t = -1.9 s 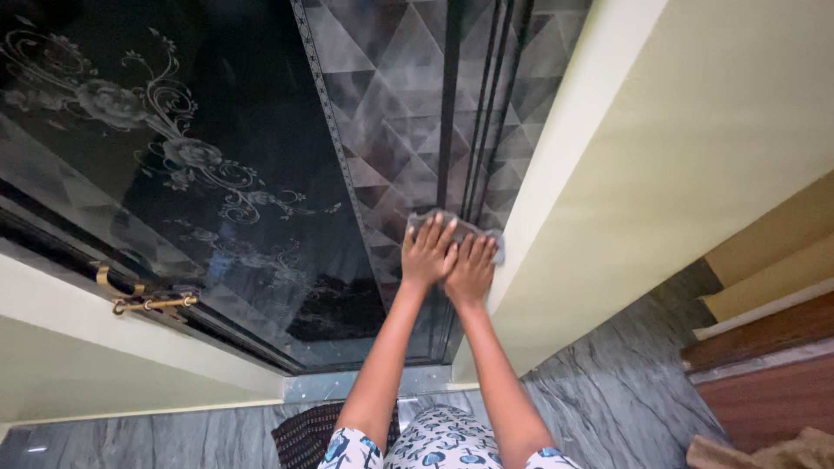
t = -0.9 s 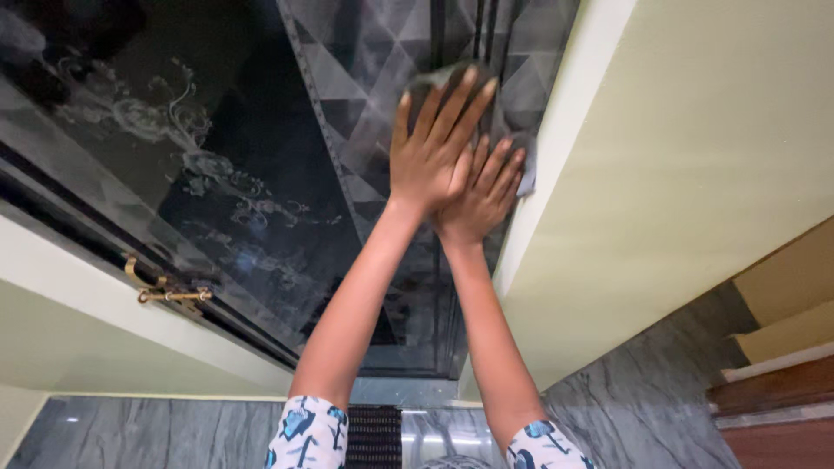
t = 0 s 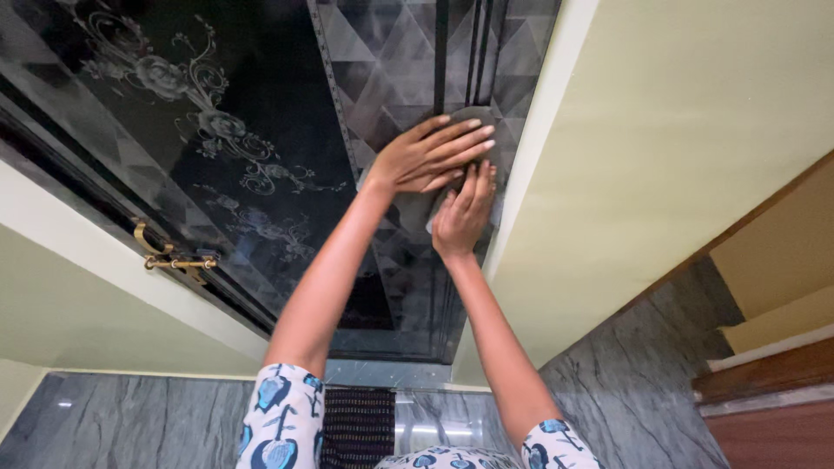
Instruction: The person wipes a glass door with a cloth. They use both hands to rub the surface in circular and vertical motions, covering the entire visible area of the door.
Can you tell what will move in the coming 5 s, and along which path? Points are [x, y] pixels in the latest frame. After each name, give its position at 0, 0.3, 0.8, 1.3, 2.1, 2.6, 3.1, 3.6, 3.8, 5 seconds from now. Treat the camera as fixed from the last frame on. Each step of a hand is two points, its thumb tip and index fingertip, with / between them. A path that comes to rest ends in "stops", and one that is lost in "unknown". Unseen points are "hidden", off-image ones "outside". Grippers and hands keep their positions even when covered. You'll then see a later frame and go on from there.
grey cloth: [450, 167] [435, 161] [428, 205] [433, 191] [432, 175] [419, 148] [421, 261] [415, 210] [411, 214] [410, 198]
left hand: [462, 172]/[491, 142] [475, 140]/[509, 121] [459, 191]/[499, 174] [428, 176]/[477, 168] [460, 186]/[440, 137] [433, 150]/[433, 105] [429, 275]/[423, 250] [418, 232]/[418, 198] [416, 235]/[416, 201] [429, 192]/[423, 162]
right hand: [451, 191]/[472, 168] [451, 162]/[488, 143] [435, 202]/[474, 184] [425, 196]/[468, 174] [456, 173]/[475, 153] [438, 156]/[460, 128] [429, 244]/[438, 226] [422, 217]/[448, 199] [418, 219]/[442, 201] [401, 214]/[444, 185]

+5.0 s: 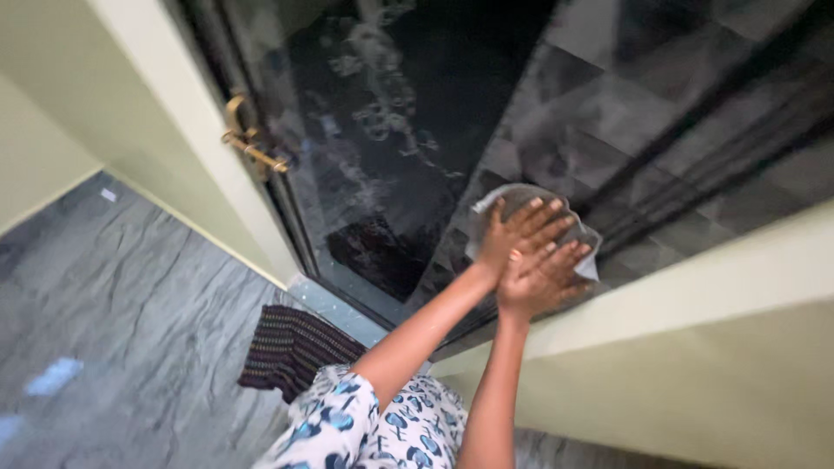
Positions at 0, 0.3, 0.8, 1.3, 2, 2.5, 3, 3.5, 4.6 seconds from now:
grey cloth: [534, 240] [525, 254] [366, 188] [287, 165] [262, 141] [252, 115] [273, 92] outside [498, 181]
left hand: [557, 244]/[569, 213] [534, 257]/[550, 230] [371, 184]/[371, 160] [303, 169]/[295, 147] [292, 145]/[286, 122] [269, 106]/[237, 83] [287, 92]/[274, 54] outside [532, 189]/[556, 147]
right hand: [517, 251]/[576, 246] [519, 260]/[567, 262] [361, 190]/[392, 185] [275, 172]/[300, 159] [237, 149]/[262, 127] [248, 139]/[258, 111] [271, 139]/[297, 113] [263, 72]/[283, 31] [487, 212]/[532, 203]

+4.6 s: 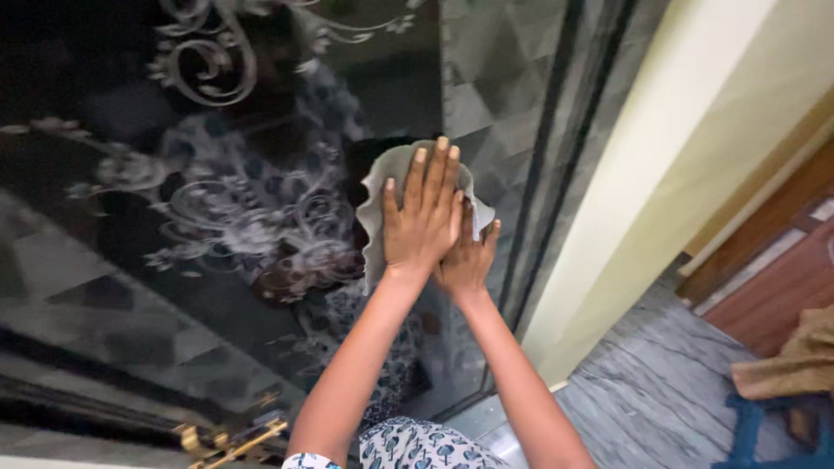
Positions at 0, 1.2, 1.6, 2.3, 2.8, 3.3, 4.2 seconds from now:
grey cloth: [420, 211] [549, 171] [552, 94] [507, 236] [555, 102] [526, 159] [526, 254]
left hand: [457, 189]/[450, 146] [547, 170]/[567, 131] [552, 103]/[564, 49] [510, 241]/[523, 214] [551, 99]/[552, 43] [526, 166]/[525, 124] [521, 260]/[531, 232]
right hand: [426, 242]/[450, 204] [551, 186]/[572, 155] [550, 110]/[575, 71] [512, 241]/[526, 220] [557, 98]/[592, 49] [525, 171]/[547, 136] [528, 264]/[548, 234]

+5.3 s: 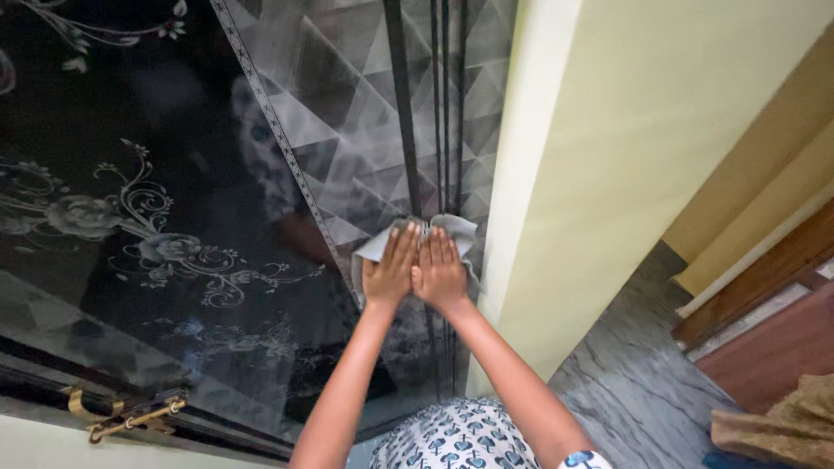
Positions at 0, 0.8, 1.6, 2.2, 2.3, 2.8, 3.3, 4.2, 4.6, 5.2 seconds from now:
grey cloth: [416, 254] [346, 210] [330, 241] [221, 321] [238, 324] [181, 337] [5, 402] outside outside outside
left hand: [415, 254]/[416, 228] [347, 202]/[315, 169] [331, 248]/[328, 215] [227, 318]/[205, 296] [249, 329]/[231, 311] [182, 342]/[168, 322] [0, 408]/outside outside outside outside
right hand: [415, 265]/[426, 235] [353, 218]/[367, 171] [332, 254]/[353, 212] [207, 336]/[211, 296] [223, 342]/[223, 308] [176, 337]/[174, 307] [6, 404]/outside outside outside outside

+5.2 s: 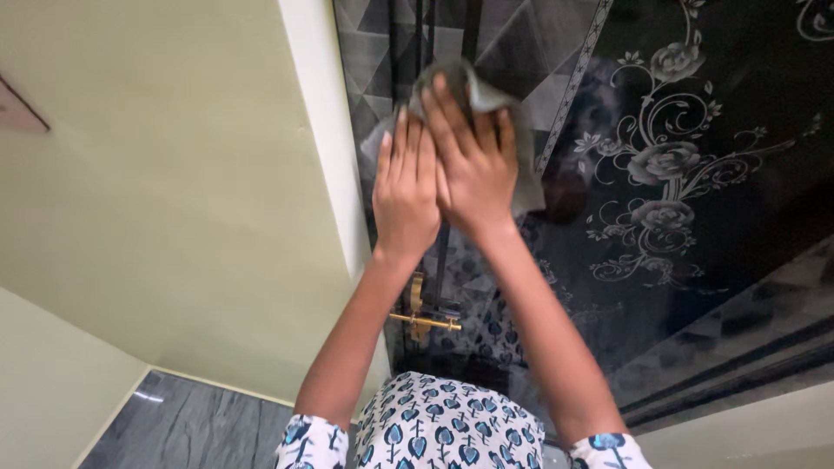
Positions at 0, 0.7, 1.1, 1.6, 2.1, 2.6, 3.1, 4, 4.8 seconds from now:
grey cloth: [453, 141] [436, 258] [450, 192] [574, 92] [666, 98] [672, 147] outside outside outside
left hand: [432, 165]/[422, 124] [416, 277]/[411, 244] [430, 223]/[424, 183] [561, 103]/[538, 45] [652, 113]/[671, 29] [669, 152]/[654, 84] outside outside outside
right hand: [430, 147]/[427, 99] [418, 262]/[413, 231] [432, 197]/[431, 157] [572, 87]/[627, 21] [647, 121]/[726, 66] [672, 166]/[757, 127] outside [828, 102]/outside outside

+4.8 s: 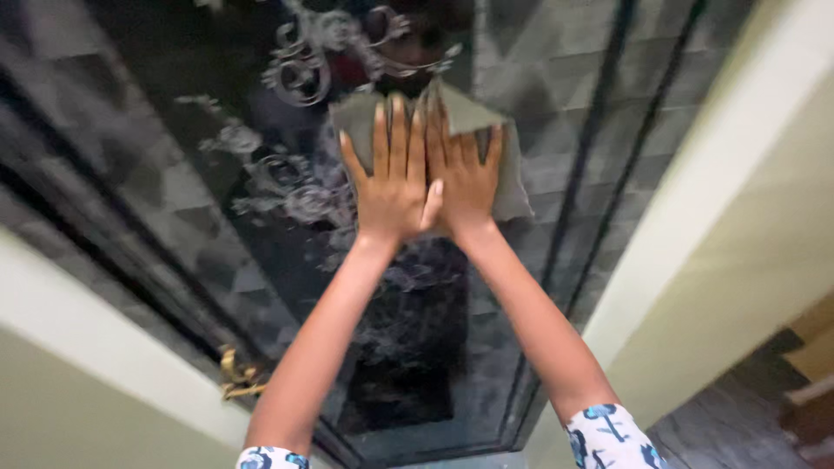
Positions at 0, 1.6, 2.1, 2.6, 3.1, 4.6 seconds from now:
grey cloth: [430, 154] outside outside outside [158, 48] outside
left hand: [441, 179]/[413, 119] outside outside outside [81, 45]/outside outside

